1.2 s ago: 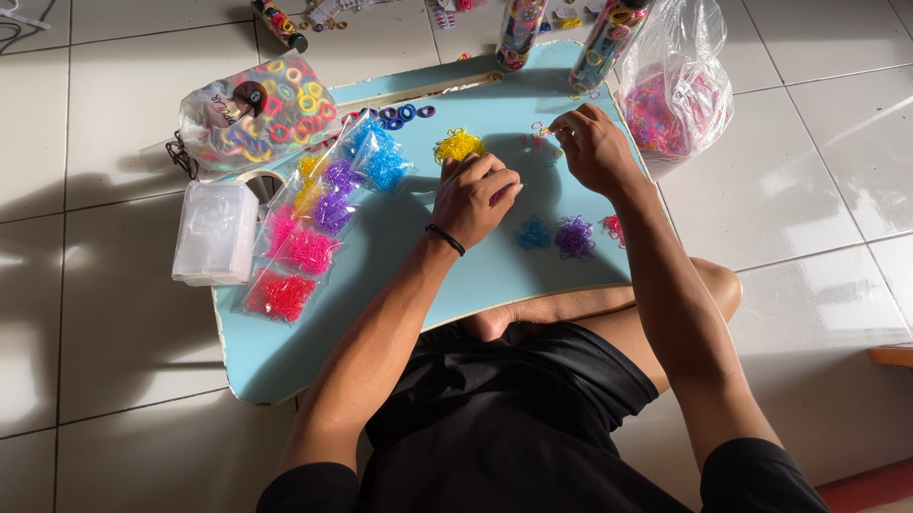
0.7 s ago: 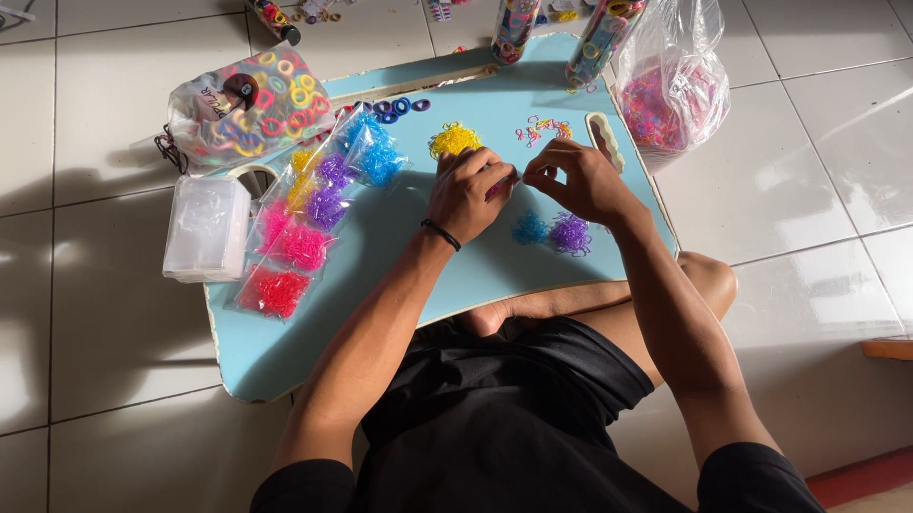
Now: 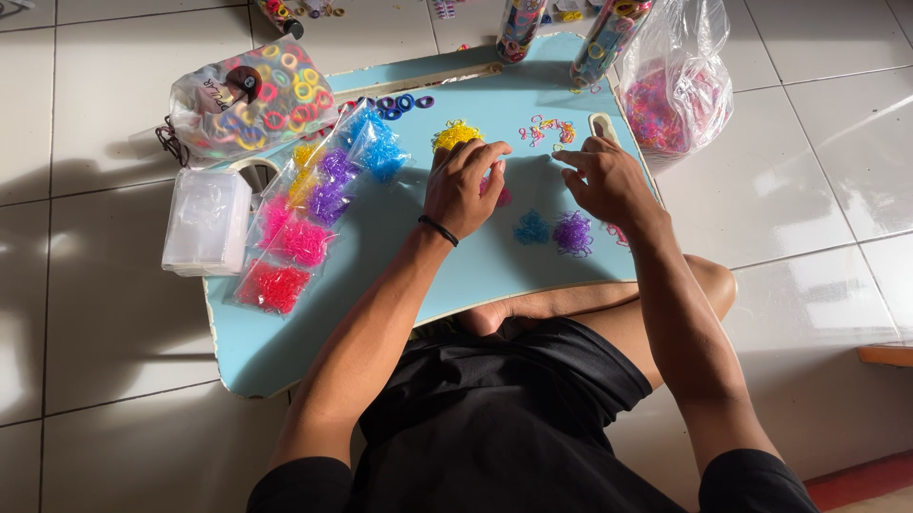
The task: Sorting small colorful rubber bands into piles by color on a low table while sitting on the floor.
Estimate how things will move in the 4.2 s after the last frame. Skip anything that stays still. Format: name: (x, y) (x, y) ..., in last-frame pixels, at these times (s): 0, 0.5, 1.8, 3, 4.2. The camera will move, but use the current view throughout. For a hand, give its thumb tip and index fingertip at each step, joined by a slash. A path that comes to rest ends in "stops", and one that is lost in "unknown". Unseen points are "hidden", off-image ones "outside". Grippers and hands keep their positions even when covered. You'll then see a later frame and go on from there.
small blue rubber band: (553, 155) (535, 210) hidden hidden hidden
left hand: (500, 162)/(510, 151) (498, 164)/(508, 151) (496, 160)/(509, 146) (485, 152)/(499, 135) (449, 137)/(453, 104)
right hand: (565, 173)/(556, 159) (551, 215)/(537, 209) (559, 144)/(564, 145) (562, 179)/(561, 177) (524, 160)/(507, 167)

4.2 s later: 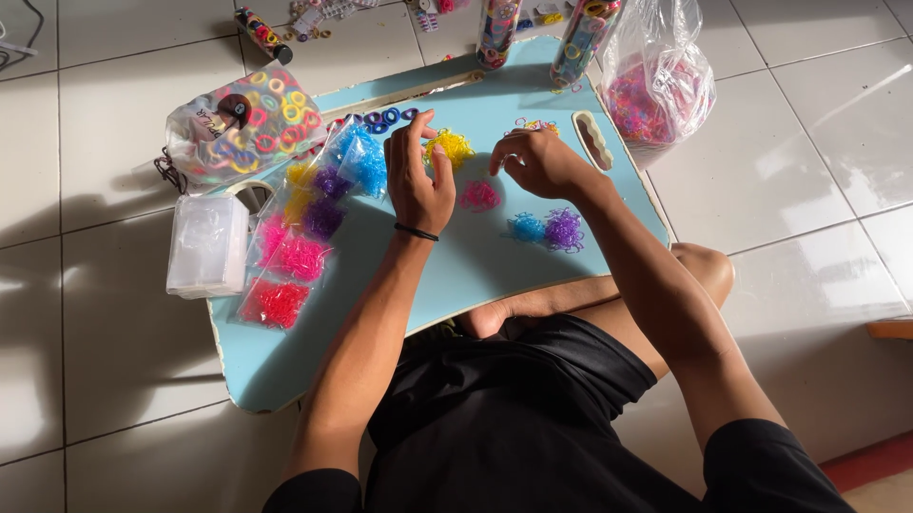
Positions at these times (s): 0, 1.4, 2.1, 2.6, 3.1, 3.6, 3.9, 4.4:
clear plastic bag of mixed rubber bands: (656, 78) (667, 111) (661, 124) (663, 129) (664, 130) (661, 125) (650, 116) (642, 129)
left hand: (431, 146)/(432, 114) (456, 191)/(482, 200) (465, 187)/(482, 207) (493, 197)/(489, 204) (490, 187)/(488, 197) (575, 201)/(568, 206) (584, 195)/(579, 205) (482, 157)/(497, 149)
right hand: (508, 163)/(492, 171) (617, 121)/(608, 107) (614, 123)/(607, 110) (615, 123)/(607, 109) (615, 122)/(608, 110) (612, 120)/(605, 111) (657, 104)/(641, 104) (722, 136)/(717, 144)

